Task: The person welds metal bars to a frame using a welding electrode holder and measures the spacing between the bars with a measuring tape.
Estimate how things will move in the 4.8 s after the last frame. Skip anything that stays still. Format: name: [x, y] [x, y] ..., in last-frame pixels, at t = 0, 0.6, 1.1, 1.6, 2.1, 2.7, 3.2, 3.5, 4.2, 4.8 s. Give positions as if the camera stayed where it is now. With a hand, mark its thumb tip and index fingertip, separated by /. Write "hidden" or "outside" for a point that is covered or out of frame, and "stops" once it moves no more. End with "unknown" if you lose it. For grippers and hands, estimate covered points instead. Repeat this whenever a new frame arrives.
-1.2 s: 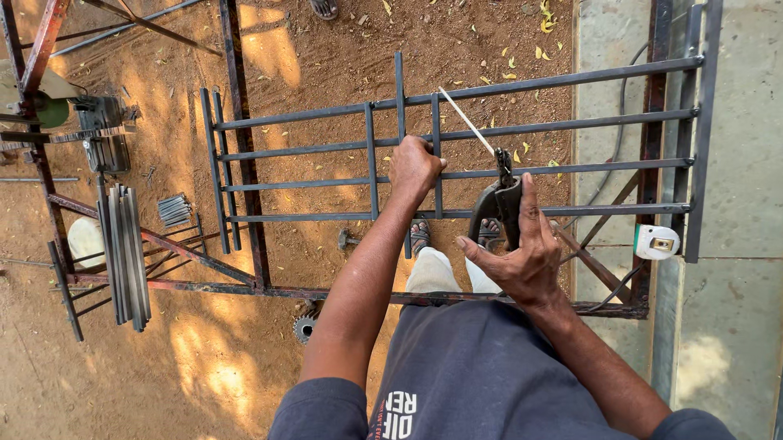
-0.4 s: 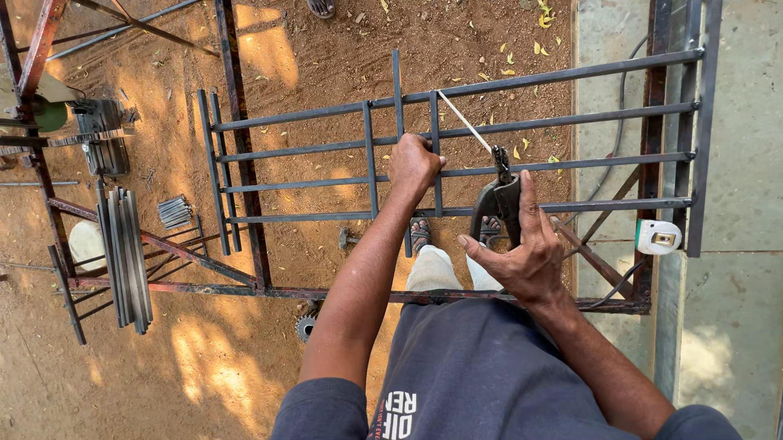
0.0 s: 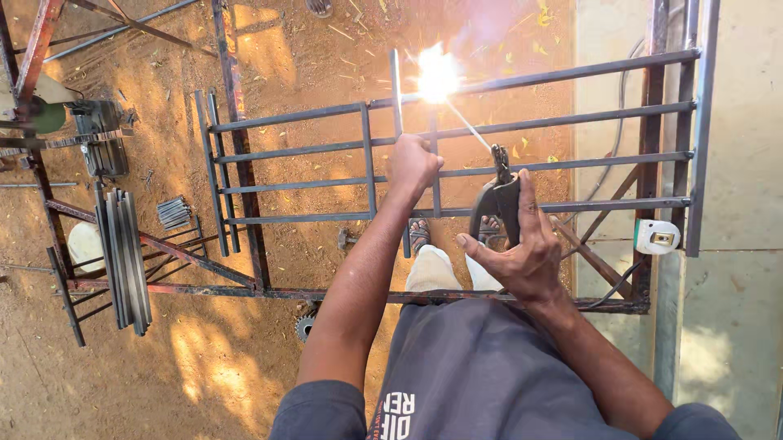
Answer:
black welding electrode holder with rod: [503, 196] [502, 201] [501, 197] [506, 197] [512, 196] [518, 194] [521, 195] [546, 234] [544, 297] [536, 297]
left hand: [441, 160]/[431, 159] [439, 157]/[430, 154] [438, 161]/[431, 160] [440, 160]/[430, 158] [439, 161]/[432, 159] [438, 160]/[431, 157] [437, 159]/[431, 155] [439, 156]/[428, 154] [446, 137]/[435, 132] [442, 128]/[434, 125]
right hand: [461, 243]/[533, 172] [465, 242]/[526, 177] [466, 243]/[525, 173] [468, 242]/[529, 170] [470, 242]/[532, 171] [473, 238]/[539, 167] [474, 236]/[545, 170] [498, 276]/[570, 211] [504, 341]/[564, 274] [497, 340]/[558, 275]

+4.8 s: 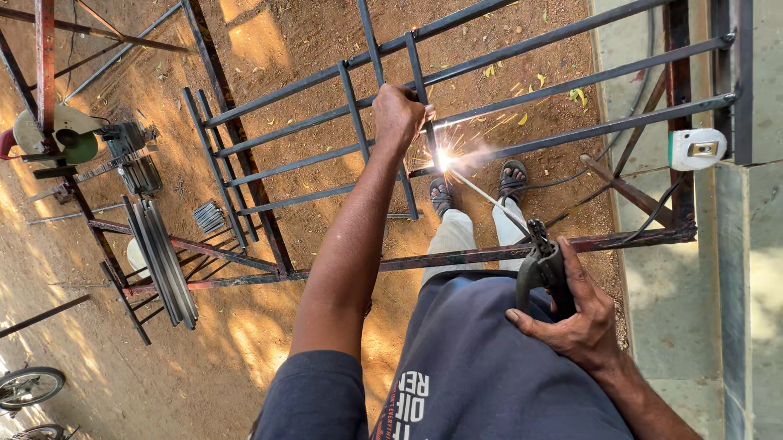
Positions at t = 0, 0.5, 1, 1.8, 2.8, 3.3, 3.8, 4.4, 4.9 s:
black welding electrode holder with rod: [547, 265] [549, 265] [547, 266] [536, 264] [634, 224] [639, 221] [633, 219] [653, 200] [612, 223]
left hand: [428, 105]/[420, 104] [428, 103]/[421, 99] [428, 103]/[424, 96] [430, 94]/[423, 96] [451, 78]/[437, 77] [446, 78]/[447, 80] [457, 71]/[451, 75] [352, 180]/[350, 169] [384, 249]/[385, 247]
right hand: [511, 316]/[566, 239] [514, 317]/[570, 240] [514, 318]/[569, 241] [507, 317]/[559, 235] [596, 222]/[640, 230] [599, 221]/[629, 231] [592, 229]/[607, 230] [650, 187]/[689, 180] [697, 122]/[744, 106]

